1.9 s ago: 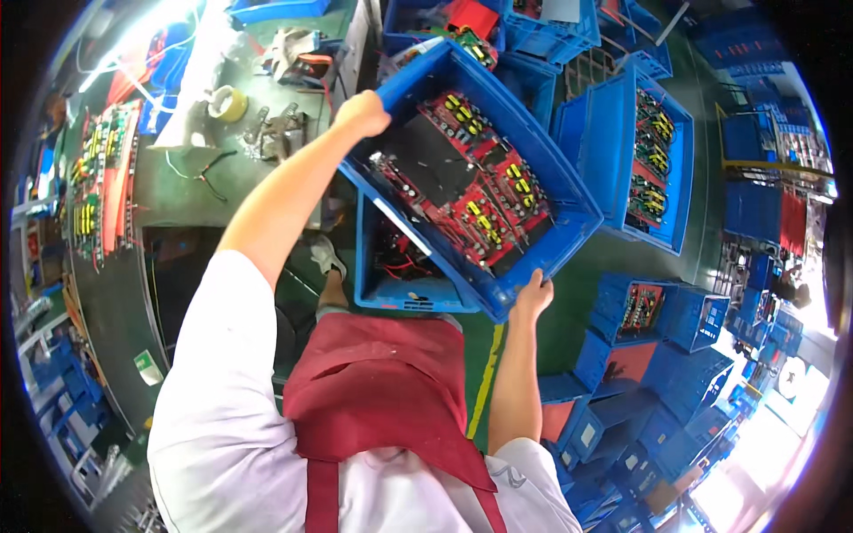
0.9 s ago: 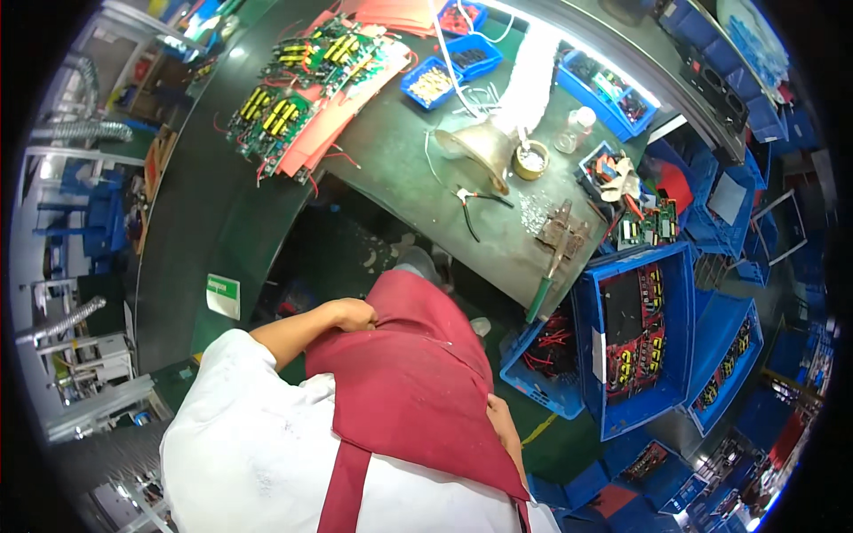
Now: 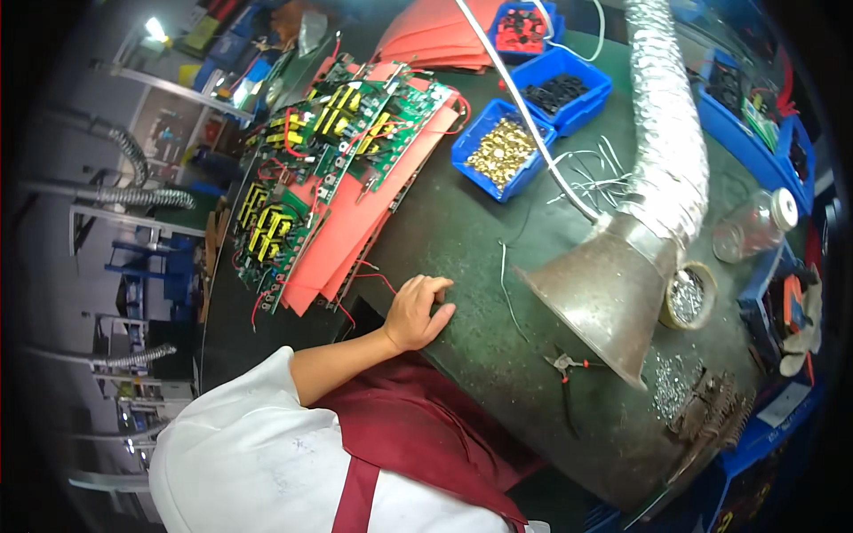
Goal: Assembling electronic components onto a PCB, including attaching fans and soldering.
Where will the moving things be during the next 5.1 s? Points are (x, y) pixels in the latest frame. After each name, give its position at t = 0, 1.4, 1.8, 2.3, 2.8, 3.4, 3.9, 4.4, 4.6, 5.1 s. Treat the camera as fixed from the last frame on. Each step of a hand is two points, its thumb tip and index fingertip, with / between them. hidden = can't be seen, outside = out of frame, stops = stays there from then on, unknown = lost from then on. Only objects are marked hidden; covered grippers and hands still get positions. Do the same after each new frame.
green and white notebook: hidden (288, 389) (272, 368) (344, 337) hidden hidden hidden hidden hidden hidden
small blue bin of brass nuts: (503, 149) (503, 149) (503, 149) (503, 149) (503, 149) (504, 164) (452, 226) (422, 278) (422, 279) (448, 306)
left hand: (449, 305)/(449, 283) (275, 394)/(275, 408) (251, 374)/(256, 364) (280, 336)/(302, 296) (431, 313)/(434, 308) (473, 160)/(462, 138) (419, 235)/(416, 224) (394, 262)/(381, 261) (388, 270)/(377, 270) (414, 292)/(406, 292)
right hand: (523, 436)/(519, 436) (386, 454)/(390, 437) (351, 450)/(352, 429) (327, 417)/(340, 406) unknown

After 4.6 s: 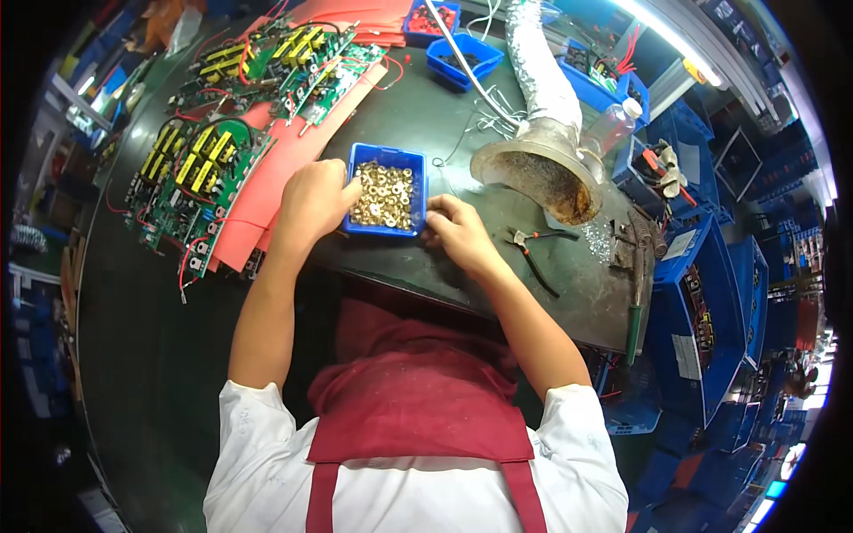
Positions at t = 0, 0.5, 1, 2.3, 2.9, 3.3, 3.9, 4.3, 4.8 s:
small blue bin of brass nuts: (385, 192) (418, 214) (426, 219) (344, 184) (372, 217) (368, 205) stops
small blue bin of silver washers: hidden hidden hidden (420, 239) (445, 236) stops
left hand: (356, 181)/(335, 189) (386, 202)/(368, 211) (401, 191)/(379, 194) (313, 167)/(298, 186) (352, 199)/(333, 199) (415, 218)/(403, 193) (412, 208)/(409, 199) (411, 211)/(408, 201) (413, 217)/(406, 212)
right hand: (426, 213)/(420, 211) (467, 209)/(455, 212) (479, 208)/(467, 220) (453, 234)/(486, 206) (476, 231)/(476, 219) (475, 236)/(471, 216) (482, 231)/(480, 214) (485, 224)/(482, 207) (478, 234)/(478, 209)

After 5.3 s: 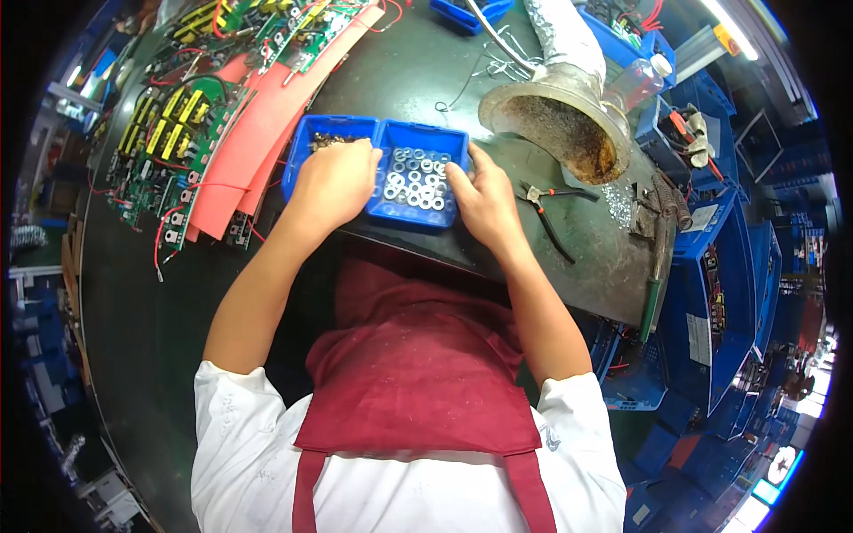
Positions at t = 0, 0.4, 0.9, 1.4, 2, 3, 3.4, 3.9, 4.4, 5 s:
small blue bin of brass nuts: (327, 153) (339, 168) stops
small blue bin of black washers: (471, 9) (471, 9) outside (398, 67) (374, 67) (446, 85) (441, 74) (433, 74) (431, 84) (435, 81)
small blue bin of red washers: hidden hidden hidden hidden (381, 112) (381, 112) (358, 77) (371, 76) stops
left hand: (378, 151)/(359, 163) (428, 31)/(431, 16) (448, 24)/(449, 24) (371, 98)/(372, 99) (374, 95)/(372, 95) (464, 102)/(447, 86) (412, 65)/(399, 83) (406, 62)/(396, 62) stops
right hand: (453, 168)/(460, 150) (475, 193)/(487, 168) (469, 201)/(475, 178) (485, 211)/(485, 196) (453, 76)/(465, 70) (493, 66)/(497, 58) (485, 52)/(484, 47) (468, 50)/(468, 56) (464, 58)/(467, 58) (470, 53)/(472, 50)

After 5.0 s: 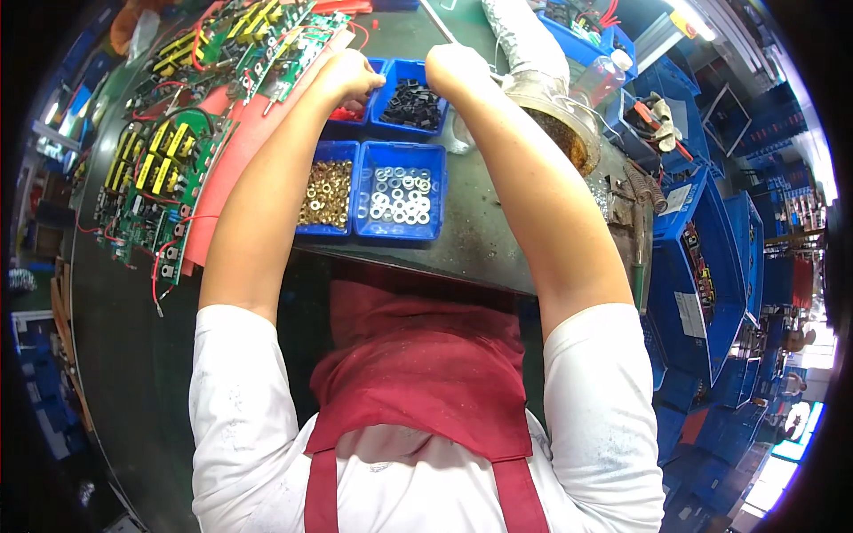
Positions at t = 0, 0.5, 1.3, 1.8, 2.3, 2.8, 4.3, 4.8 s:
small blue bin of brass nuts: (327, 191) (327, 191) (331, 156) (323, 143) stops
small blue bin of silver washers: (400, 192) (400, 192) (398, 169) (396, 155) stops
red circuit board with yellow transformers: hidden hidden hidden hidden hidden hidden (713, 230) (682, 219)
left hand: (384, 80)/(375, 86) (387, 78)/(374, 84) (339, 160)/(324, 137) (340, 161)/(324, 140) (336, 171)/(327, 153) (333, 168)/(327, 156) (374, 158)/(369, 136) (525, 235)/(515, 209)
right hand: (442, 69)/(443, 66) (439, 69)/(442, 65) (417, 202)/(426, 193) (380, 22)/(373, 18) (374, 26)/(380, 22) outside (753, 266)/(750, 258) (691, 235)/(687, 234)

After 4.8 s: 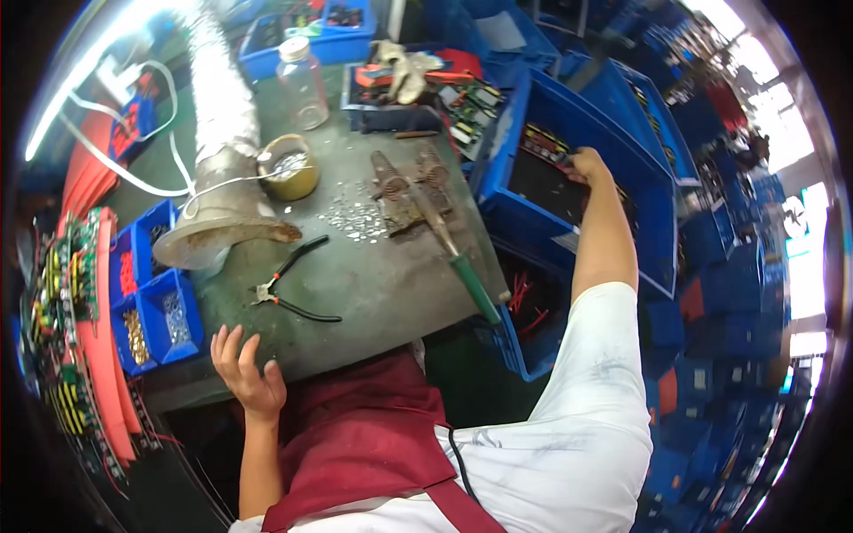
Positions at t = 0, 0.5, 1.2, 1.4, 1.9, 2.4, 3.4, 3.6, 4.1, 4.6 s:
black-handled cutting pliers: (281, 286) (281, 286) (357, 280) (361, 277) (371, 269) stops
red circuit board with yellow transformers: (549, 144) (565, 141) (622, 277) (284, 385) (235, 281) (236, 261) stops
left hand: (273, 358)/(254, 335) (286, 344)/(268, 314) (332, 358)/(321, 336) (251, 451)/(175, 391) (231, 329)/(203, 303) (234, 310)/(194, 275) (134, 283)/(138, 278) (135, 280)/(140, 272) (131, 268)/(129, 264) (109, 266)/(112, 247)
right hand: (568, 157)/(564, 156) (590, 139)/(596, 144) (742, 348)/(760, 339) (334, 474)/(296, 486) (274, 342)/(273, 297) (272, 331)/(287, 318) (153, 259)/(159, 253) (156, 259)/(162, 253) (112, 289)/(111, 282) (194, 227)/(178, 199)

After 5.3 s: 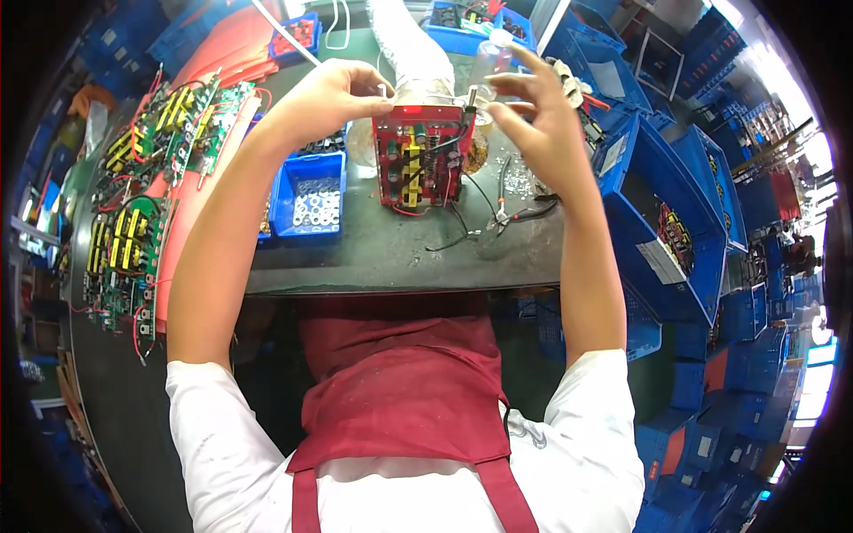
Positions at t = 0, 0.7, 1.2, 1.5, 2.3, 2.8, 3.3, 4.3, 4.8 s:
black fan panel with red wires: hidden hidden (598, 323) (616, 320) (492, 303) (332, 223) (332, 166) (431, 119) (443, 118)
left hand: (390, 107)/(389, 98) (497, 246)/(508, 237) (513, 263)/(521, 256) (511, 266)/(517, 258) (478, 342)/(486, 269) (332, 276)/(316, 180) (362, 202)/(353, 169) (390, 141)/(414, 103) (412, 122)/(418, 105)
right hand: (500, 110)/(512, 56) (609, 319)/(608, 316) (582, 315)/(586, 322) (638, 318)/(633, 327) (530, 400)/(534, 352) (491, 413)/(447, 305) (387, 193)/(391, 187) (422, 186)/(430, 179) (434, 174)/(438, 162)

